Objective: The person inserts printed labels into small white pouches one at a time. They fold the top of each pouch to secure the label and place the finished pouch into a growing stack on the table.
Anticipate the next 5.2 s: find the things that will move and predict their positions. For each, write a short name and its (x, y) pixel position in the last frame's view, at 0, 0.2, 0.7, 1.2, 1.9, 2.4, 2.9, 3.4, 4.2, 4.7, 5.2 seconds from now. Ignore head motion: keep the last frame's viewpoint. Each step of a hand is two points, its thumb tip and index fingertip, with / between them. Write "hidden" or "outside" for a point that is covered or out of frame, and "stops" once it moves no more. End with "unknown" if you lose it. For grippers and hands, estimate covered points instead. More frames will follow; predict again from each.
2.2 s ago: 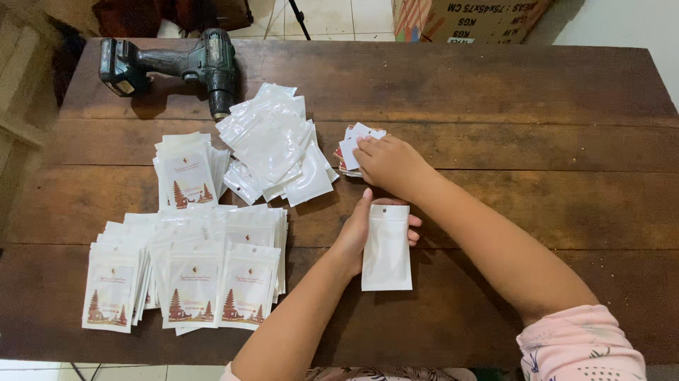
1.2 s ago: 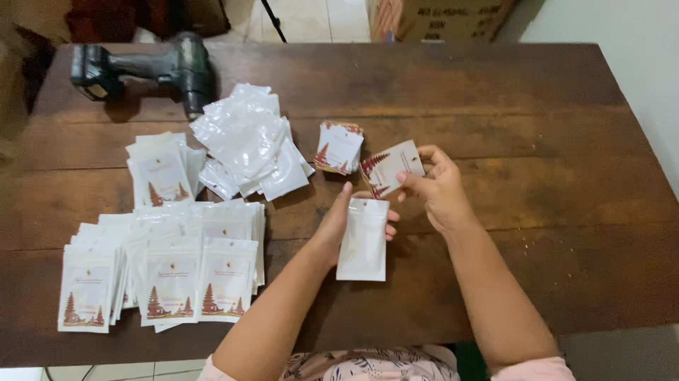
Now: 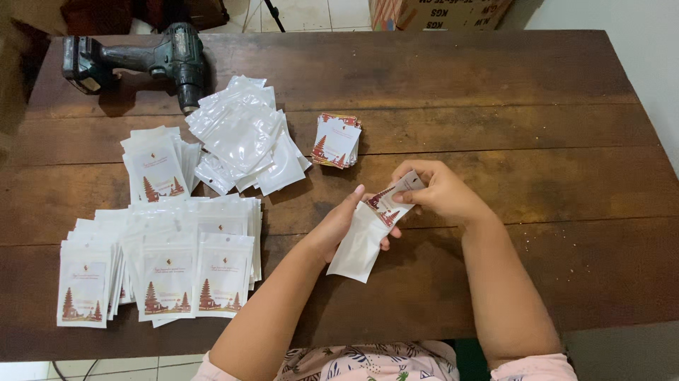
printed label with red temple design: (395, 199) (397, 201) (391, 209) (384, 209) (379, 199) (364, 197) (362, 202) (363, 222) (363, 237) (364, 251) (365, 243)
left hand: (364, 186)/(394, 201) (364, 188)/(394, 204) (371, 194)/(399, 211) (371, 194)/(395, 209) (357, 175)/(394, 193) (333, 173)/(389, 188) (323, 172)/(383, 186) (327, 173)/(382, 175) (329, 173)/(378, 176) (329, 176)/(376, 180) (318, 171)/(367, 167)
right hand: (394, 203)/(393, 188) (394, 204)/(394, 189) (391, 214)/(383, 198) (384, 227)/(375, 196) (369, 218)/(370, 169) (393, 162)/(371, 156) (393, 162)/(363, 172) (381, 172)/(361, 192) (372, 186)/(358, 211) (364, 197)/(357, 226) (412, 168)/(408, 162)

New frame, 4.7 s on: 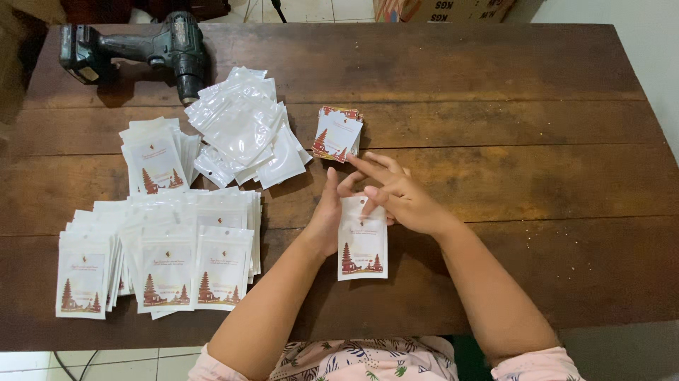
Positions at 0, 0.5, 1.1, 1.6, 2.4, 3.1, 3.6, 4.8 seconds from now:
small white zip pouch: (363, 238) (363, 230) (368, 228) (373, 221) (381, 213) (353, 222) (120, 133) hidden
printed label with red temple design: (363, 246) (364, 237) (369, 235) (372, 227) (381, 221) (351, 231) (127, 142) hidden
left hand: (329, 169)/(376, 174) (318, 164)/(367, 161) (330, 168)/(371, 162) (380, 195)/(365, 198) (373, 192)/(371, 191) (339, 189)/(335, 185) (86, 117)/(79, 115) (186, 138)/(179, 113)
right hand: (363, 191)/(356, 220) (413, 161)/(409, 155) (368, 194)/(372, 215) (392, 185)/(385, 210) (401, 166)/(389, 193) (408, 177)/(392, 185) (398, 184)/(384, 193) (320, 181)/(323, 179)

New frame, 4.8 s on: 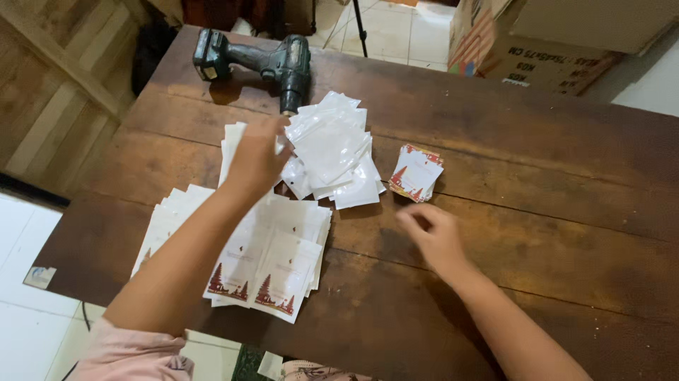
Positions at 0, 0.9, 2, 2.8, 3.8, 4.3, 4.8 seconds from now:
small white zip pouch: (328, 147) (327, 157) (425, 262) (434, 267) (429, 275) stops
left hand: (285, 148)/(287, 126) (324, 136)/(321, 124) (425, 217)/(426, 229) (410, 205)/(459, 222) (430, 217)/(453, 230) (432, 219)/(455, 229) (426, 214)/(452, 224)
right hand: (397, 216)/(399, 215) (345, 158)/(352, 157) (448, 237)/(448, 232) (454, 237)/(451, 237) (444, 244)/(444, 248) (443, 252)/(445, 253) (443, 258)/(444, 254)

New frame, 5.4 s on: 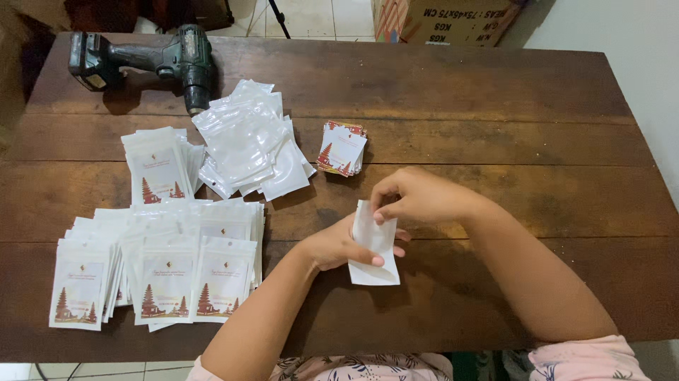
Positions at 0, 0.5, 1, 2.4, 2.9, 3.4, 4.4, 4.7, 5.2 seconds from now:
small white zip pouch: (373, 243) (378, 238) (370, 246) (359, 243) (360, 246) (360, 250) (358, 250) (357, 253) (356, 261)
printed label with red temple design: (342, 150) (342, 150) (342, 150) (347, 142) (400, 175) (394, 187) (392, 206) (394, 211) (392, 217)
left hand: (383, 264)/(398, 216) (386, 279)/(402, 242) (344, 183)/(384, 199) (349, 187)/(380, 199) (353, 190)/(383, 202) (358, 194)/(379, 210) (361, 192)/(391, 212) (366, 195)/(392, 206) (368, 200)/(392, 211)
right hand: (380, 218)/(377, 219) (385, 216)/(386, 215) (377, 220)/(378, 223) (356, 143)/(360, 132) (400, 183)/(405, 160) (396, 188)/(398, 169) (398, 206)/(394, 191) (400, 209)/(396, 197) (403, 216)/(393, 205)

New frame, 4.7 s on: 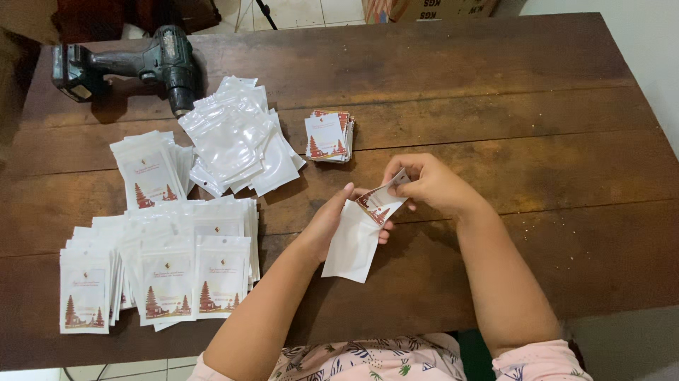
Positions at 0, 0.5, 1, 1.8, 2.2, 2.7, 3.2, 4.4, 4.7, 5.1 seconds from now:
printed label with red temple design: (384, 198) (383, 204) (377, 202) (363, 197) (361, 195) (369, 200) (361, 195) (360, 211) (358, 220) (358, 221)
left hand: (356, 184)/(384, 193) (359, 189)/(385, 198) (363, 189)/(387, 198) (359, 179)/(385, 195) (345, 177)/(384, 195) (336, 180)/(379, 187) (334, 179)/(382, 191) (323, 173)/(387, 192) (315, 170)/(379, 180) (315, 173)/(375, 176)
right hand: (391, 196)/(386, 183) (395, 202)/(384, 192) (384, 214)/(369, 190) (374, 222)/(359, 174) (360, 213)/(345, 162) (365, 208)/(364, 194) (354, 223)/(343, 166) (383, 161)/(353, 172) (378, 167)/(346, 180) (384, 166)/(359, 191)

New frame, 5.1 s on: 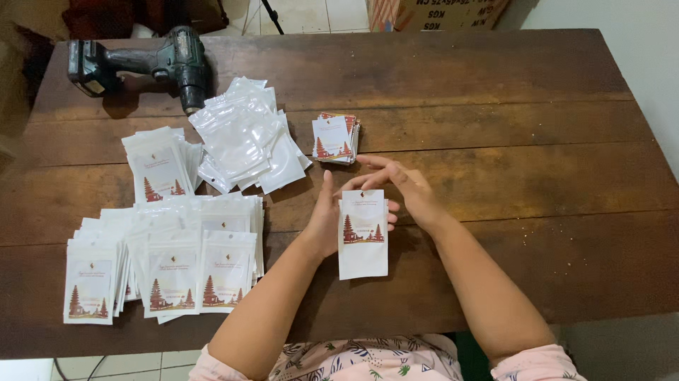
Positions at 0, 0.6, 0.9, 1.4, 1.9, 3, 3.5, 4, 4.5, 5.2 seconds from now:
small white zip pouch: (363, 239) (364, 238) (364, 238) (364, 237) (363, 232) (368, 229) (369, 221) (380, 214) (379, 211) (314, 206)
printed label with red temple design: (363, 217) (363, 225) (364, 233) (363, 238) (363, 239) (368, 235) (369, 227) (380, 220) (379, 217) (315, 215)
left hand: (323, 169)/(380, 175) (324, 170)/(379, 174) (324, 169)/(375, 172) (328, 172)/(375, 177) (324, 167)/(372, 169) (331, 172)/(365, 166) (384, 196)/(369, 202) (371, 186)/(377, 189) (361, 187)/(366, 190) (276, 186)/(279, 180)
right hand: (390, 164)/(365, 189) (375, 186)/(363, 199) (370, 191)/(364, 207) (368, 186)/(362, 210) (389, 169)/(376, 168) (372, 184)/(366, 198) (383, 184)/(374, 193) (397, 170)/(385, 178) (403, 167)/(392, 182) (406, 174)/(383, 185)

